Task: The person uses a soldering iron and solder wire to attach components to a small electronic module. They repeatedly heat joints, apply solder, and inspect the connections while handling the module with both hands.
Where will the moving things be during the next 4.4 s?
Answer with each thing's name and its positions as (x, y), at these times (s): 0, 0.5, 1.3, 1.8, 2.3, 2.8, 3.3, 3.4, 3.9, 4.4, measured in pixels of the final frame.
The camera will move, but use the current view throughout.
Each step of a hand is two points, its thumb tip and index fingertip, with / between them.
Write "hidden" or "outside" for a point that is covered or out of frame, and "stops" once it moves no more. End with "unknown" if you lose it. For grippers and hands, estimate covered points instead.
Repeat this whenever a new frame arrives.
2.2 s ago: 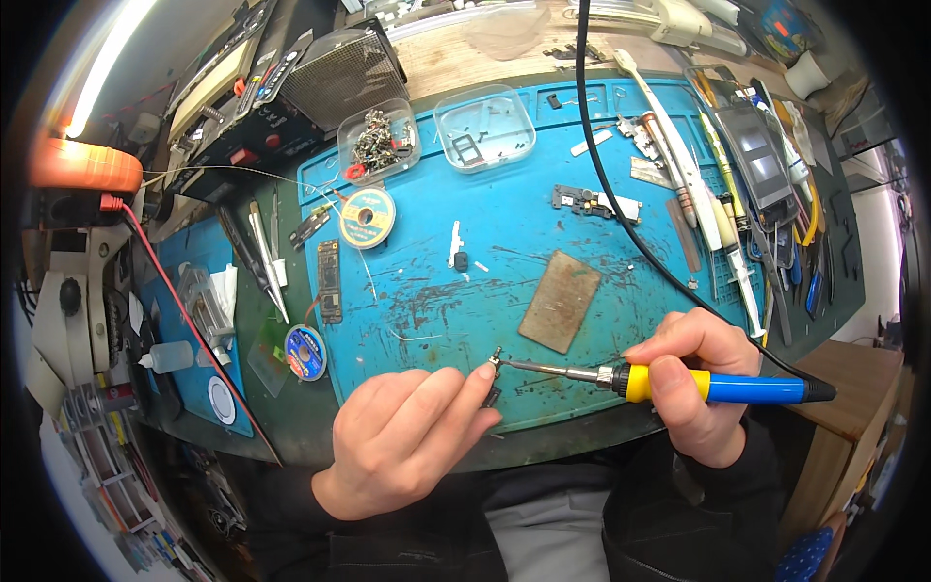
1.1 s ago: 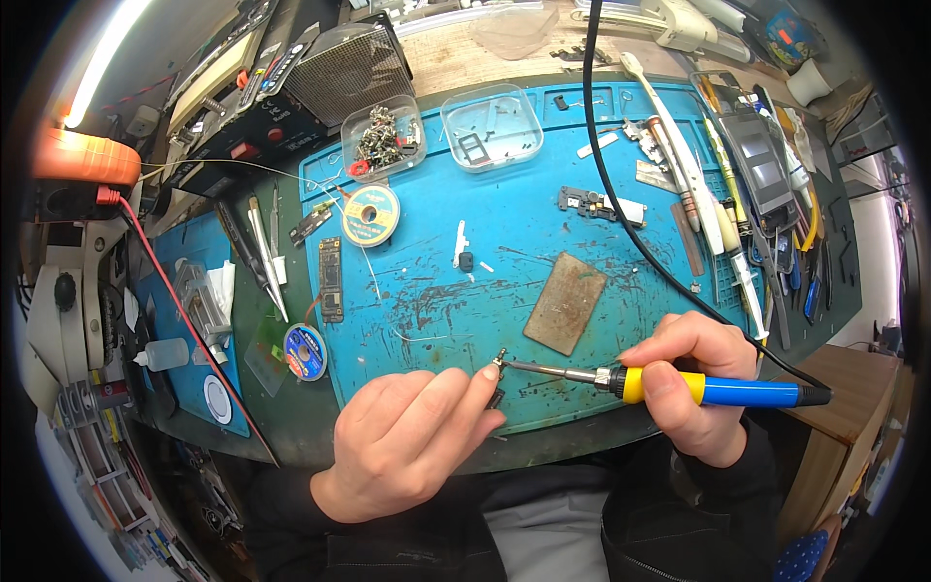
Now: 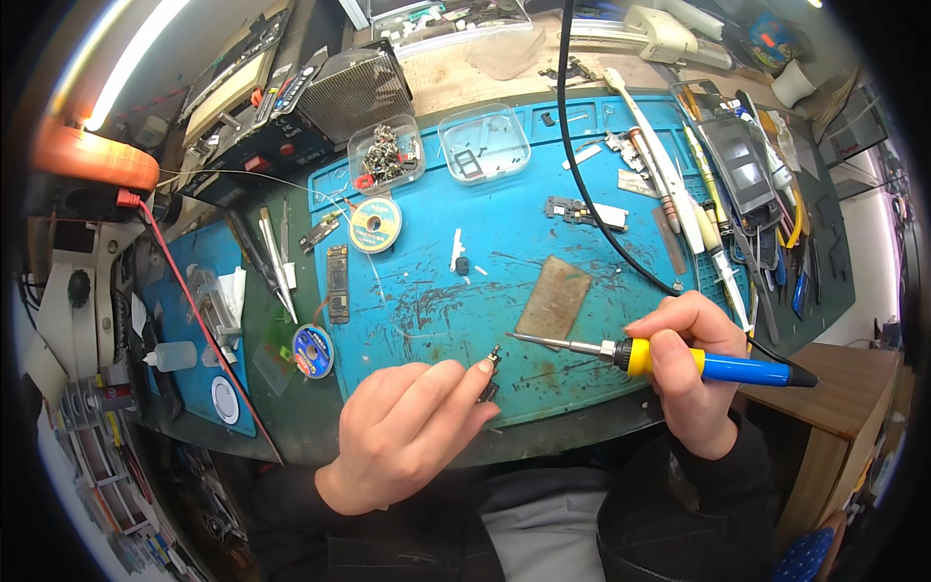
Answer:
blue and yellow soldering iron: (640, 356) (635, 350) (629, 358) (622, 361) (621, 362) (620, 362) (663, 357) (683, 332) (719, 269) (714, 275)
short piece of solder wire: (422, 335) (442, 342) (475, 354) (479, 355) (480, 355) (481, 355) (440, 331) (434, 332) (404, 341) (404, 341)
left hand: (478, 410)/(484, 367) (426, 353)/(422, 312) (446, 354)/(447, 345) (450, 358)/(448, 349) (450, 359)/(449, 352) (451, 359)/(451, 352) (417, 336)/(415, 327) (405, 338)/(406, 327) (290, 255)/(290, 216) (318, 252)/(309, 205)
right hand: (645, 339)/(632, 335) (638, 328)/(629, 326) (626, 330)/(634, 339) (616, 339)/(623, 343) (615, 338)/(618, 341) (613, 340)/(616, 343) (656, 364)/(659, 322) (651, 400)/(685, 298) (693, 292)/(683, 260) (677, 299)/(680, 269)

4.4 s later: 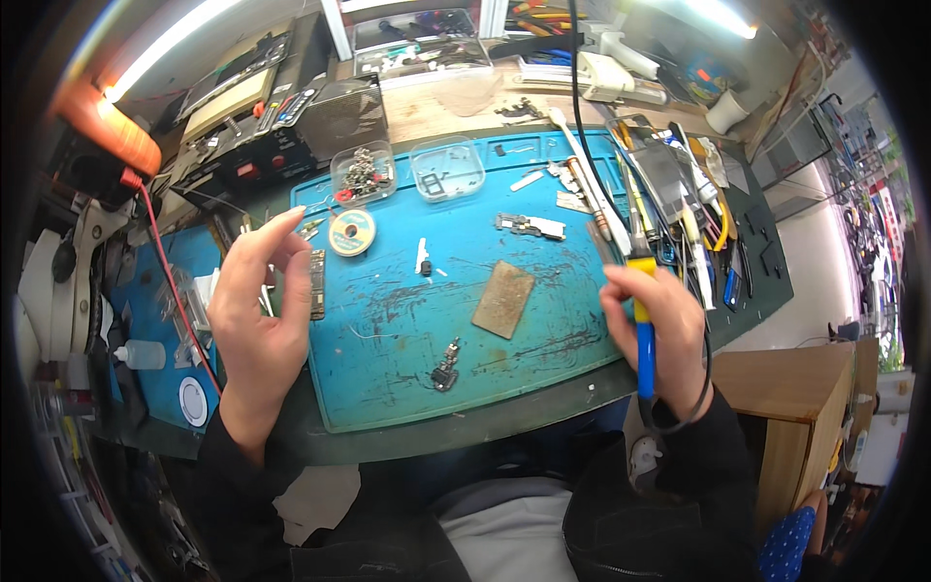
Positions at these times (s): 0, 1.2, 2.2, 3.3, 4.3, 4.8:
blue and yellow soldering iron: (642, 271) (612, 321) (529, 341) (573, 378) (559, 385) (560, 382)
short piece of solder wire: (374, 335) (374, 335) hidden hidden hidden (438, 365)
left hand: (299, 255)/(298, 210) (317, 268)/(315, 216) (378, 347)/(373, 335) (403, 359)/(409, 352) unknown
right hand: (611, 297)/(609, 266) (586, 341)/(571, 316) (478, 396)/(481, 344) (577, 415)/(559, 348) (549, 375)/(549, 363) (550, 371)/(550, 361)

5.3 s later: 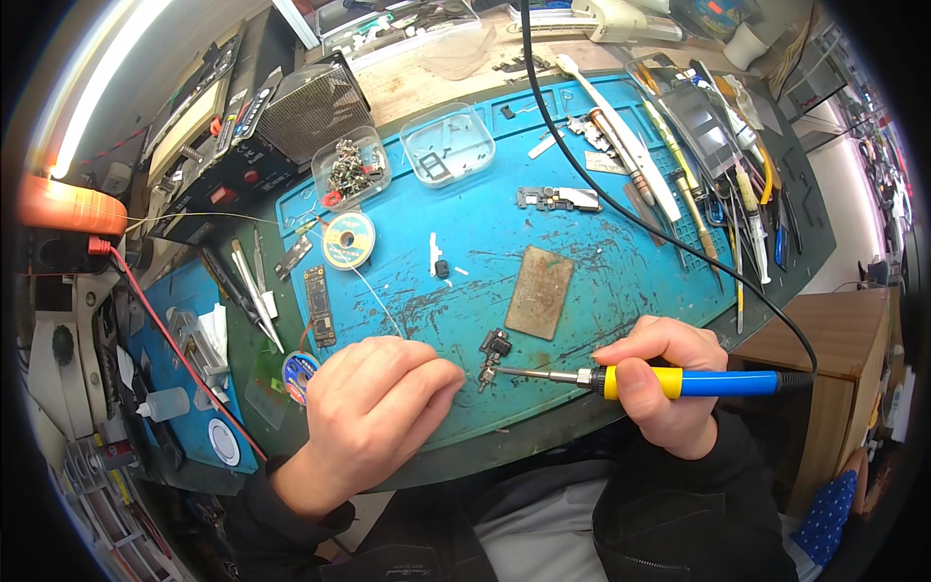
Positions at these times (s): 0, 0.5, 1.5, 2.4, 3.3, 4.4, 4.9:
blue and yellow soldering iron: (611, 383) (612, 382) (616, 387) (668, 366) hidden hidden hidden
short piece of solder wire: (473, 375) (475, 375) (479, 376) (432, 340) hidden hidden hidden
yellow flux syringe: (746, 192) (746, 192) (746, 192) (746, 192) (746, 192) (718, 185) (742, 191)
left hand: (442, 376)/(447, 372) (448, 380)/(450, 371) (451, 383)/(455, 372) (410, 353)/(410, 343) (391, 445)/(378, 413) (445, 359)/(412, 312) (480, 369)/(422, 305)
right hand: (600, 372)/(599, 359) (602, 372)/(600, 358) (608, 373)/(604, 364) (653, 376)/(663, 347) unknown

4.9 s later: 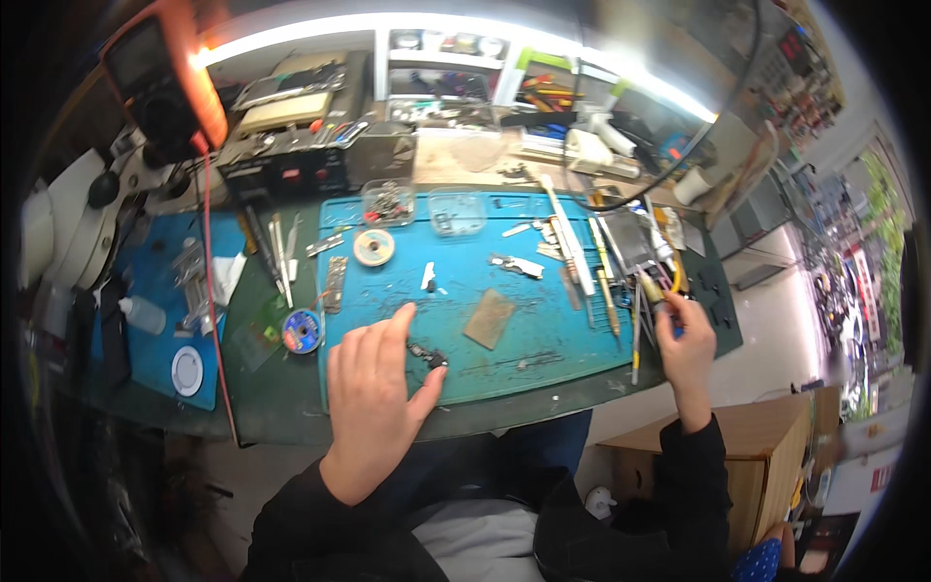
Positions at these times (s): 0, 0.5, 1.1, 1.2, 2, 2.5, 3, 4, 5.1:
yellow flux syringe: (653, 291) (556, 327) (480, 378) stops
left hand: (427, 375)/(407, 306) (433, 379)/(409, 302) (419, 399)/(420, 317) stops
right hand: (663, 314)/(669, 294) (577, 372)/(572, 351) (556, 408)/(515, 416) (553, 397)/(515, 417) (536, 387)/(513, 421) (532, 388)/(513, 420) (529, 389)/(514, 421) (527, 397)/(515, 422) (526, 398)/(513, 422)

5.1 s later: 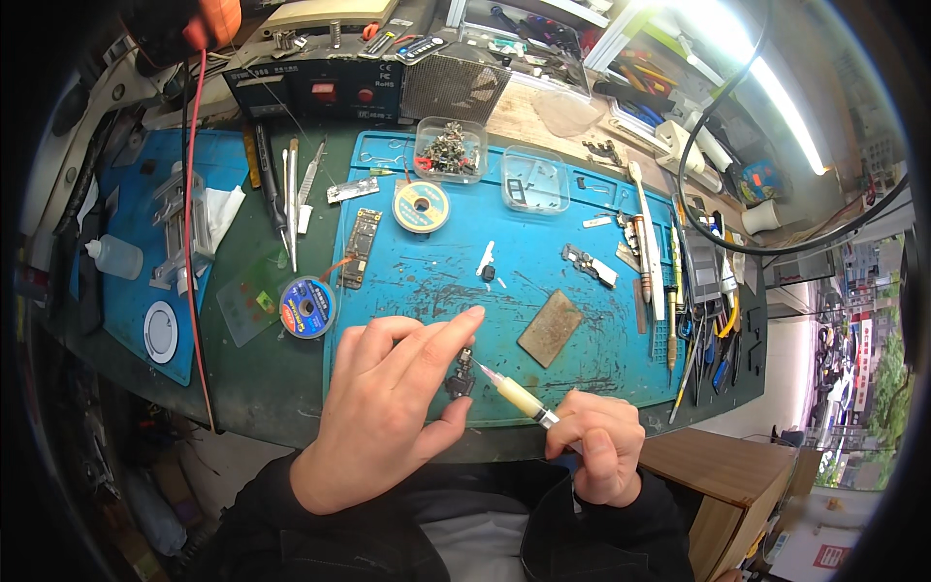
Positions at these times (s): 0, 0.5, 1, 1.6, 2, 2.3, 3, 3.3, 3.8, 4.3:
yellow flux syringe: (519, 397) (519, 396) (518, 397) (689, 274) (624, 213) stops
right hand: (578, 436)/(552, 452) (580, 432)/(552, 452) (578, 432)/(552, 453) (661, 334)/(672, 282) (612, 236)/(632, 223) (785, 26)/(747, 31) unknown

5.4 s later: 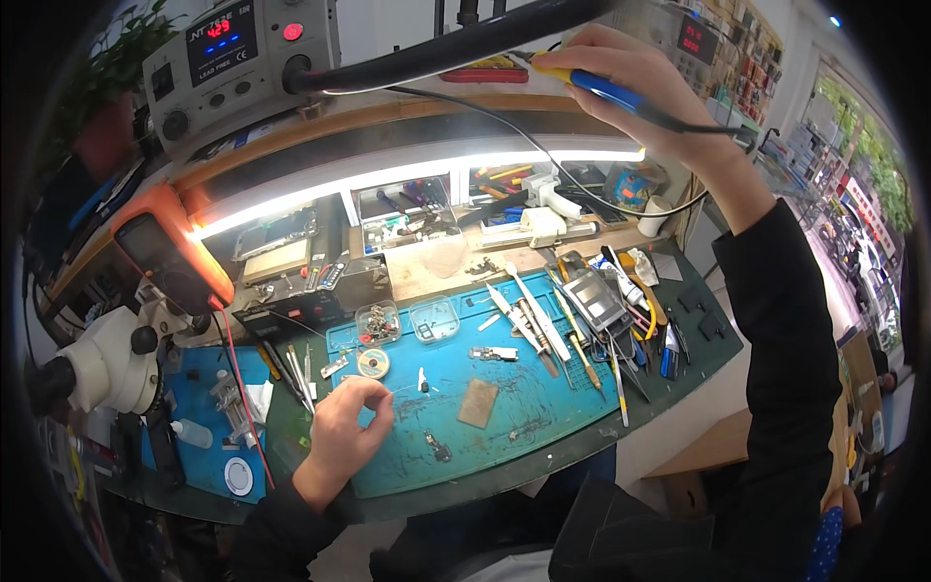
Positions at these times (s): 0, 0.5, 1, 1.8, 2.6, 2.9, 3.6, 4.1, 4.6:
blue and yellow soldering iron: (560, 70) (666, 147) (515, 461) (500, 469) (501, 467) (512, 461) (498, 466) stops
short piece of solder wire: (402, 390) (419, 405) (420, 442) (423, 450) (423, 451) hidden hidden hidden hidden
left hand: (387, 398)/(380, 395) (402, 412)/(402, 405) (404, 446)/(406, 439) (403, 458)/(410, 447) (402, 462)/(409, 448) (406, 463)/(405, 444) (410, 461)/(406, 448) (415, 459)/(411, 446) (417, 459)/(414, 445)
right hand: (573, 90)/(540, 66) (698, 154)/(655, 121) (506, 475)/(511, 449) (493, 476)/(495, 462) (496, 475)/(495, 458) (507, 473)/(509, 455) (483, 471)/(498, 463) stops

